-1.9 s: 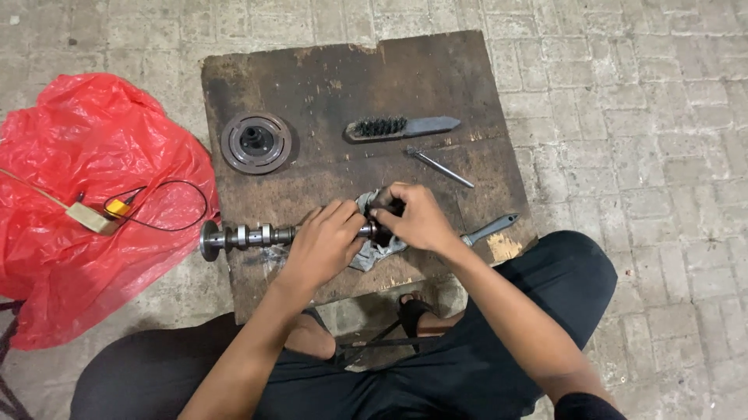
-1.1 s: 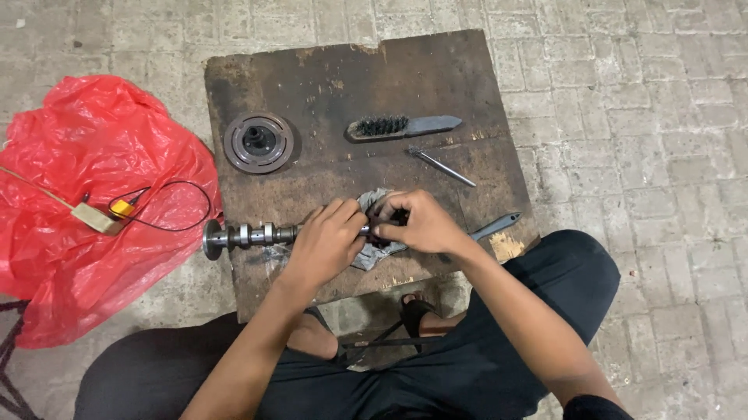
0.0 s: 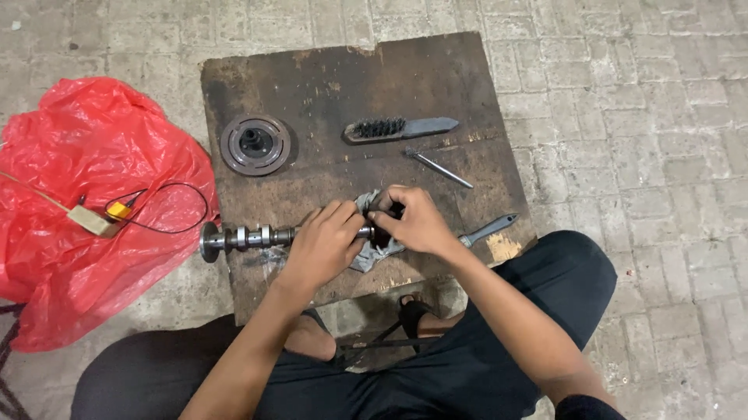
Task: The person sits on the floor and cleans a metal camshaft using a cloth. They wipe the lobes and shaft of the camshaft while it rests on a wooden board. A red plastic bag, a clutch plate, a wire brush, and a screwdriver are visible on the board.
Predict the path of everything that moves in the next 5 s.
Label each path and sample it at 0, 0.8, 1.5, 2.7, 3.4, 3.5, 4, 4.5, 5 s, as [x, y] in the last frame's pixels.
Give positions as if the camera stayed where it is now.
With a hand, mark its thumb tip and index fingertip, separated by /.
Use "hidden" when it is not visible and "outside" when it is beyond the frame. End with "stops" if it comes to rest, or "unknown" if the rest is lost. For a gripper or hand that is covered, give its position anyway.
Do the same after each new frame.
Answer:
right hand: [379, 218]/[384, 221] [378, 216]/[384, 218] [375, 237]/[385, 230] [374, 234]/[383, 229] [374, 220]/[380, 220] [372, 236]/[381, 230] [373, 230]/[381, 227] stops

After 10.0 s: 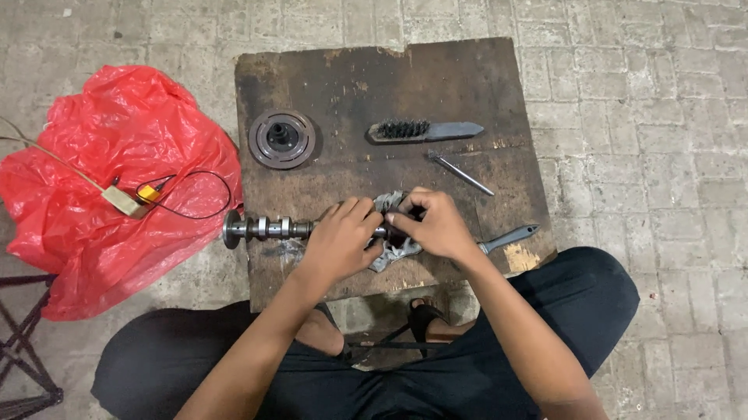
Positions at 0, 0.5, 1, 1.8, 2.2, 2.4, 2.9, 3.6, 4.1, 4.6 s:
dark piece of sandpaper: [400, 219] [397, 222] [398, 217] [402, 216] [401, 216] [403, 210] [409, 207] [397, 218] stops
left hand: [378, 243]/[374, 224] [380, 244]/[372, 225] [379, 241]/[373, 223] [378, 245]/[373, 224] [379, 243]/[371, 226] [376, 243]/[369, 225] [376, 241]/[370, 229] [374, 246]/[372, 238] stops
right hand: [392, 222]/[401, 220] [395, 228]/[397, 223] [397, 224]/[402, 222] [397, 222]/[400, 220] [396, 222]/[400, 221] [398, 215]/[404, 212] [410, 203]/[411, 204] [399, 227]/[403, 224] [395, 230]/[398, 226] [398, 231]/[398, 227]

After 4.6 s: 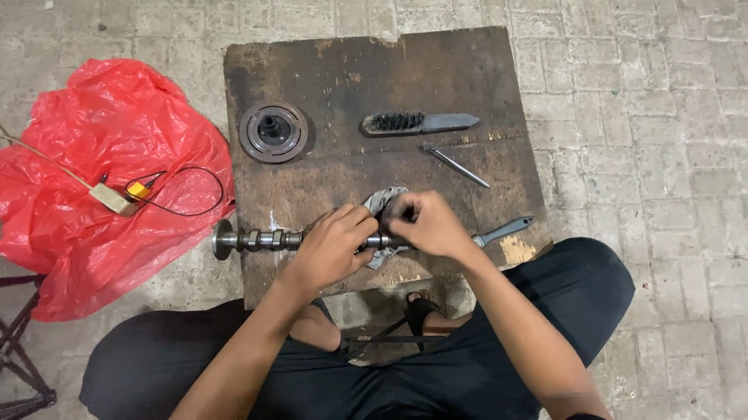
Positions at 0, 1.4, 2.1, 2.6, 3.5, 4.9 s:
left hand: [370, 250]/[370, 237] [370, 250]/[370, 235] [371, 255]/[368, 231] [367, 255]/[379, 205] [367, 254]/[379, 200] [368, 254]/[378, 196]
right hand: [394, 227]/[394, 224] [389, 226]/[392, 222] [383, 229]/[387, 224] [385, 239]/[389, 231] [381, 236]/[386, 230] [389, 231]/[374, 211]

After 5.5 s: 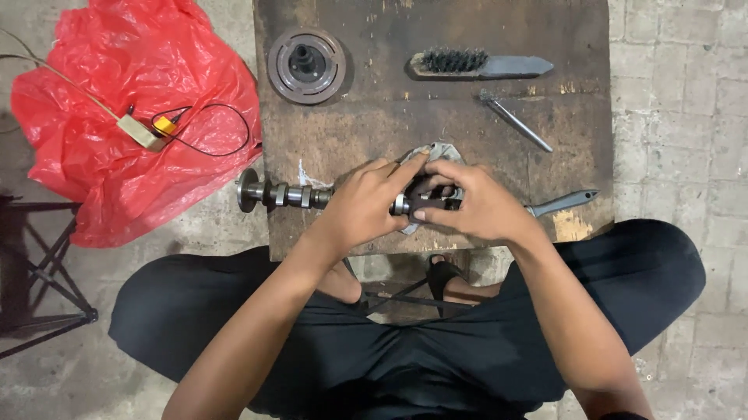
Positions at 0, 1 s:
dark piece of sandpaper: [424, 198] [433, 183]
right hand: [417, 217]/[413, 175] [426, 196]/[426, 179]

